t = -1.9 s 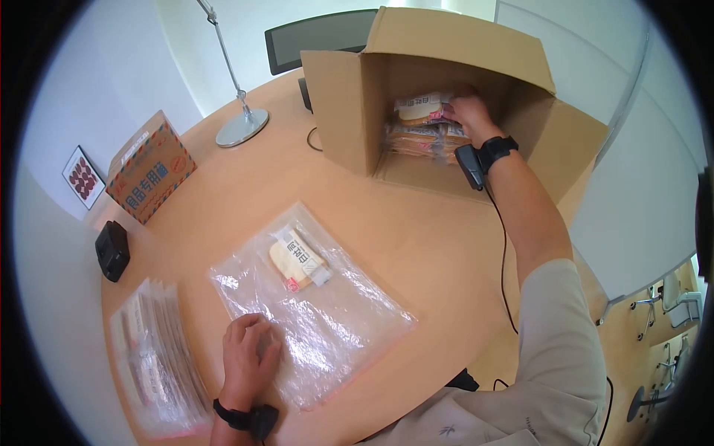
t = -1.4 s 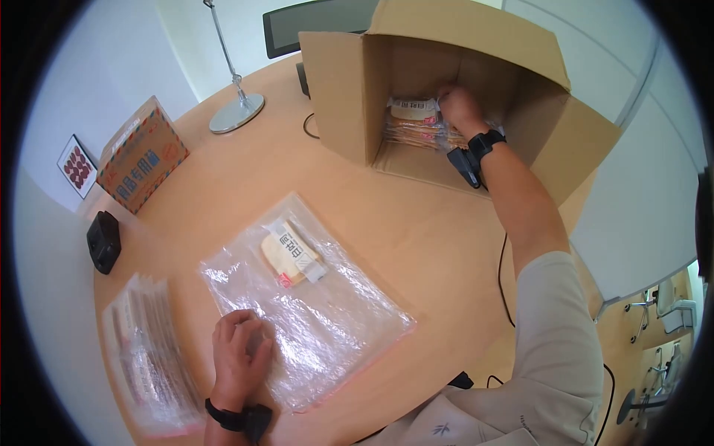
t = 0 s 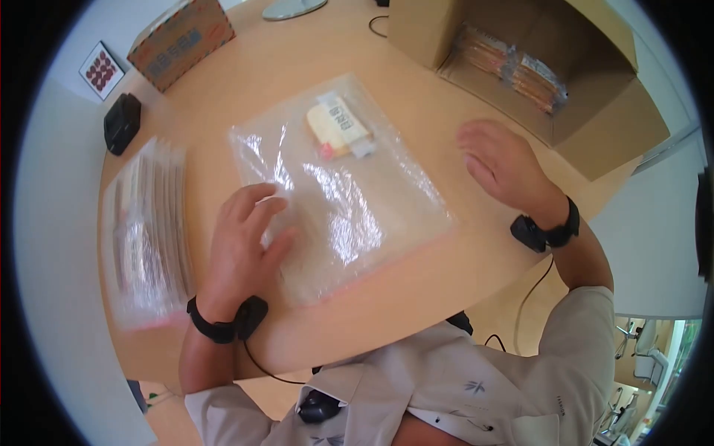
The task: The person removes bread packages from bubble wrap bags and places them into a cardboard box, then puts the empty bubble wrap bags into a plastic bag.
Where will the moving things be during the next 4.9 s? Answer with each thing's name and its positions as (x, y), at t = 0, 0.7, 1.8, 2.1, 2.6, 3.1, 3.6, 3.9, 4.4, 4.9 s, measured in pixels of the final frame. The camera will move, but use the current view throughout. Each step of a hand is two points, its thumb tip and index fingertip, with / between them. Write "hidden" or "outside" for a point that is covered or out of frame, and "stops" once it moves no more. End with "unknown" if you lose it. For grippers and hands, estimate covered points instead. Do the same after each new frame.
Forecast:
wrapped white toast slice: (338, 126) (338, 126) (328, 156) (350, 182) (356, 194) (404, 321) (395, 215) (337, 222) (491, 82) (562, 59)
clear plastic bag with pink strip: (338, 187) (340, 184) (334, 176) (353, 191) (359, 195) (371, 199) (361, 198) stops
left hand: (285, 231)/(281, 205) (308, 237)/(307, 233) (305, 235)/(299, 210) (325, 252)/(322, 224) (293, 224)/(291, 194) (298, 231)/(297, 194) (318, 257)/(320, 213) (296, 242)/(307, 221) (309, 237)/(314, 222) (318, 239)/(319, 228)
right hand: (474, 157)/(467, 142) (409, 295)/(392, 280) (374, 197)/(374, 186) (395, 230)/(398, 217) (401, 227)/(403, 215) (465, 328)/(463, 319) (479, 191)/(461, 192) (418, 218)/(395, 205) (517, 123)/(494, 114) (566, 74)/(563, 71)

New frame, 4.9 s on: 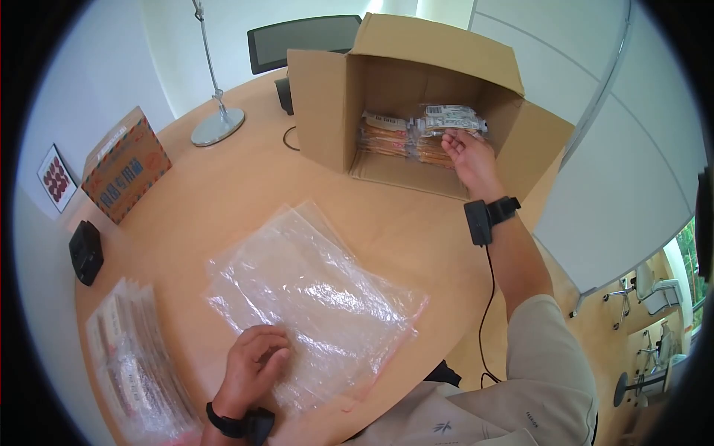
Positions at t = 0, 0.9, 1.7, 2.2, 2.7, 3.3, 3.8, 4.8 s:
wrapped white toast slice: (451, 119) (392, 121) stops
left hand: (285, 355)/(284, 346) (285, 351)/(284, 342) (284, 345)/(282, 337) (283, 352)/(282, 346) (281, 352)/(282, 347) (254, 336)/(255, 331) stops
right hand: (459, 130)/(455, 129) (382, 145)/(378, 155) (397, 143)/(399, 133) (339, 263)/(341, 259) (355, 279)/(364, 281) (362, 272)/(367, 277) (366, 286)/(376, 292) (307, 309)/(283, 279)

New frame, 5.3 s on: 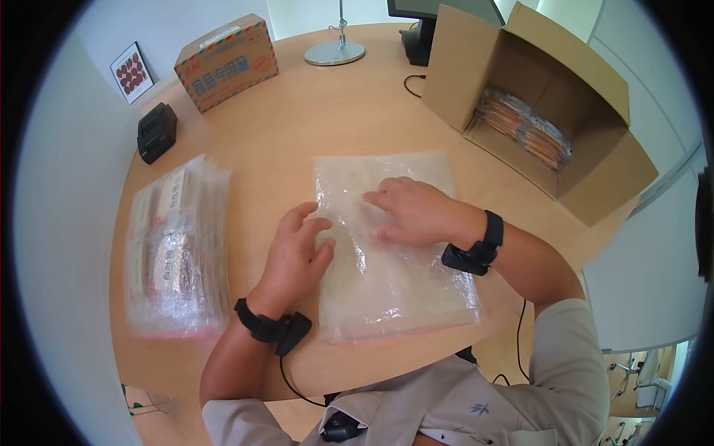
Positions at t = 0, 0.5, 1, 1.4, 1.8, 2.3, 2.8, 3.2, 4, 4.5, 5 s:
clear plastic bag with pink strip: (393, 243) (392, 244) (392, 244) (392, 244) (392, 244) (391, 249) (399, 256) (397, 247) (397, 235) stops
left hand: (331, 247)/(327, 223) (350, 281)/(354, 252) (349, 280)/(351, 251) (349, 280)/(353, 249) (350, 278)/(352, 249) (344, 278)/(353, 247) (366, 310)/(378, 280) (333, 247)/(315, 229) (325, 229)/(313, 219) (323, 224)/(317, 215) (308, 334)/(297, 304)
right hand: (380, 236)/(373, 204) (396, 239)/(385, 207) (439, 240)/(432, 215) (453, 281)/(443, 259) (461, 321)/(452, 304) (467, 328)/(460, 312) (476, 325)/(472, 313) (482, 239)/(481, 227) (445, 175)/(442, 172) (454, 174)/(452, 180) (455, 175)/(451, 177)

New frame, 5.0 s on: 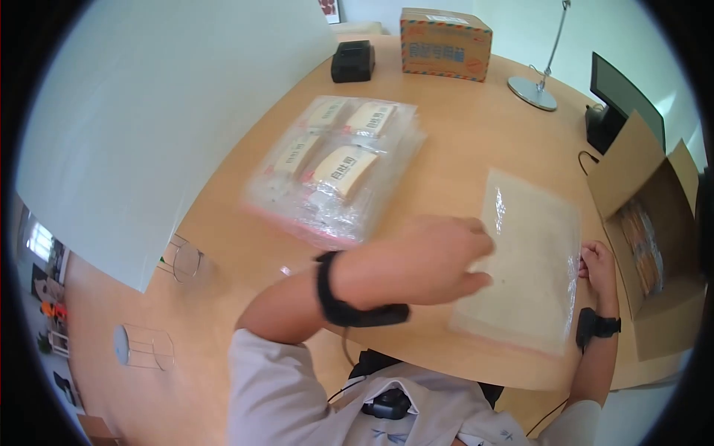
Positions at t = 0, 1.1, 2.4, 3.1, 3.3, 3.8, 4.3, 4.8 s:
clear plastic bag with pink strip: (331, 162) (332, 164) (334, 143) (340, 166) (340, 166) (340, 166) (331, 156) (328, 145)
wrapped white toast slice: (340, 171) (351, 174) (353, 168) (356, 178) (356, 178) (356, 178) (355, 176) (280, 192)
wrapped white toast slice: (292, 156) (298, 159) (306, 139) (314, 150) stops
wrapped white toast slice: (327, 114) (324, 115) (328, 97) (327, 108) stops
wrapped white toast slice: (369, 118) (370, 119) (388, 109) (388, 127) stops
left hand: (476, 276)/(481, 251) (246, 170)/(250, 177) (255, 137)/(256, 141) (294, 203)/(315, 183) (300, 213)/(320, 194) (310, 190)/(316, 185) (316, 179)/(320, 183) (313, 165)/(330, 161)
right hand: (585, 249)/(581, 249) (402, 104)/(406, 112) (433, 80)/(432, 90) (385, 204)/(392, 206) (353, 250)/(366, 239) (334, 254)/(345, 229) (333, 231)/(342, 213) (300, 212)/(305, 196)

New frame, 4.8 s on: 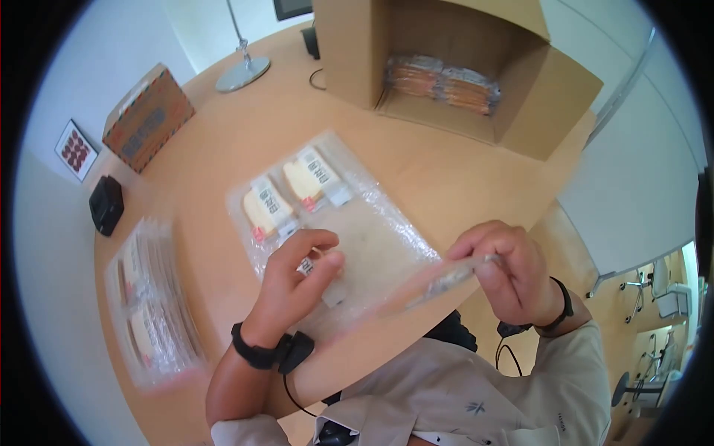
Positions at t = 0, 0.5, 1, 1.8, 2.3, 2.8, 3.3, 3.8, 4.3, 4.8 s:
clear plastic bag with pink strip: (325, 233) (325, 233) (325, 233) (325, 233) (325, 233) (354, 240) (354, 231) stops
wrapped white toast slice: (448, 280) (342, 235) (445, 84) (493, 66) stops
wrapped white toast slice: (308, 268) (308, 268) (308, 268) (308, 268) (308, 268) (334, 257) (451, 288) (407, 212) (494, 62) (441, 57)
left hand: (339, 259)/(338, 243) (293, 257)/(304, 224) (307, 249)/(311, 233) (323, 255)/(329, 254) (349, 307)/(332, 282) (348, 288)/(332, 288) (355, 278)/(357, 255) (388, 260)/(390, 246) (375, 267)/(380, 258) (399, 297)/(396, 262)
right hand: (475, 268)/(473, 255) (416, 235)/(404, 190) (450, 105)/(439, 111) (443, 86)/(446, 102) (463, 220)/(460, 221) (399, 301)/(391, 290) (486, 230)/(476, 229) (451, 220)/(430, 221) (500, 63)/(498, 63) (490, 71)/(486, 75)

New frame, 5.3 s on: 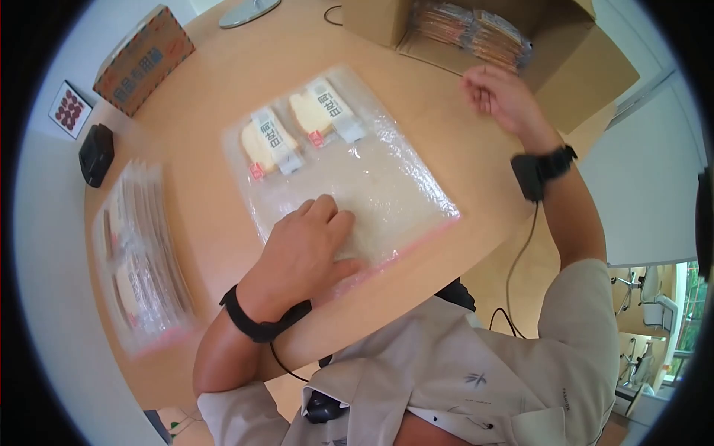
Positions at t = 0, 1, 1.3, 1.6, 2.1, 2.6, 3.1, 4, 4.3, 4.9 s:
clear plastic bag with pink strip: (337, 181) (321, 170) (330, 170) (337, 178) stops
wrapped white toast slice: (269, 140) (263, 140) (273, 150) (353, 252) (403, 189) (364, 130) (499, 4) outside (448, 5) (447, 2)
left hand: (353, 256)/(346, 229) (313, 196)/(307, 191) (254, 166)/(244, 149) (264, 178)/(248, 158) (365, 241)/(379, 203) (317, 186)/(338, 143) (301, 180)/(299, 151) (306, 189)/(304, 182) stops
right hand: (474, 73)/(468, 78) (304, 182)/(306, 170) (322, 179)/(324, 173) (420, 262)/(420, 250) (474, 132)/(454, 135) (368, 177)/(352, 184) (504, 4)/(494, 3) (452, 14)/(455, 7) (469, 20)/(468, 15) (457, 19)/(458, 12)

